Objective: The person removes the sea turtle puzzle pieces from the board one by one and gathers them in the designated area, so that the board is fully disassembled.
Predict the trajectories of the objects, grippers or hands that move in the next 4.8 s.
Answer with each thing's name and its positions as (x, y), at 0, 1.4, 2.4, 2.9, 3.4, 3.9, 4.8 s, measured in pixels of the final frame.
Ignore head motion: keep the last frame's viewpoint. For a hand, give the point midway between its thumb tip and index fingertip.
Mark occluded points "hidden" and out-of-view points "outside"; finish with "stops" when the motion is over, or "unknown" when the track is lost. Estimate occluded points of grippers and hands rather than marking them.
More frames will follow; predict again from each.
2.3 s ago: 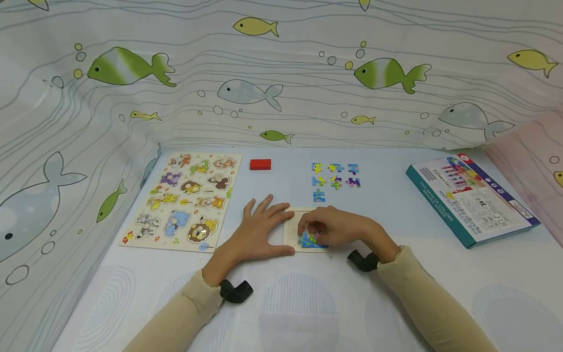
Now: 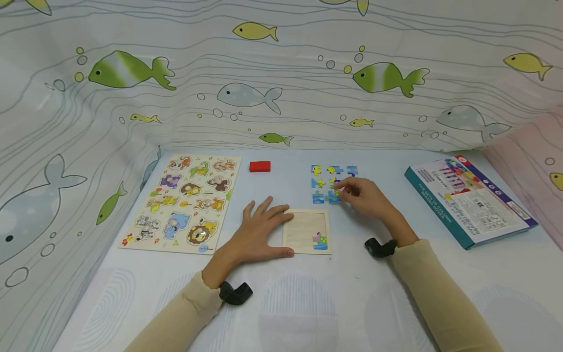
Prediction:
right hand: (333, 193) (335, 201) (335, 200) (335, 200) (334, 200) (327, 205) (312, 248)

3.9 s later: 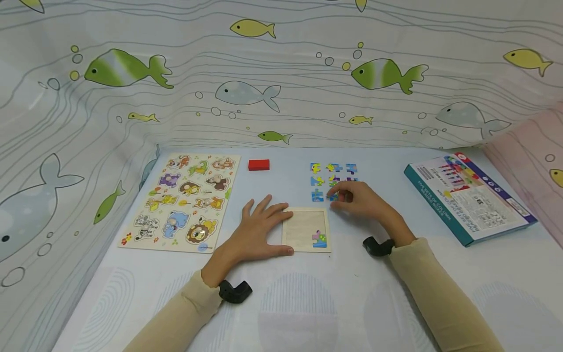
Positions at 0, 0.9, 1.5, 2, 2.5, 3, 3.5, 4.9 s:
pink, green and blue puzzle piece: (320, 240) (320, 238) (320, 238) (319, 238) (319, 237) (320, 231) (327, 210) (355, 198)
right hand: (326, 203) (311, 246) (313, 247) (312, 246) (311, 245) (311, 236) (317, 216) (348, 201)

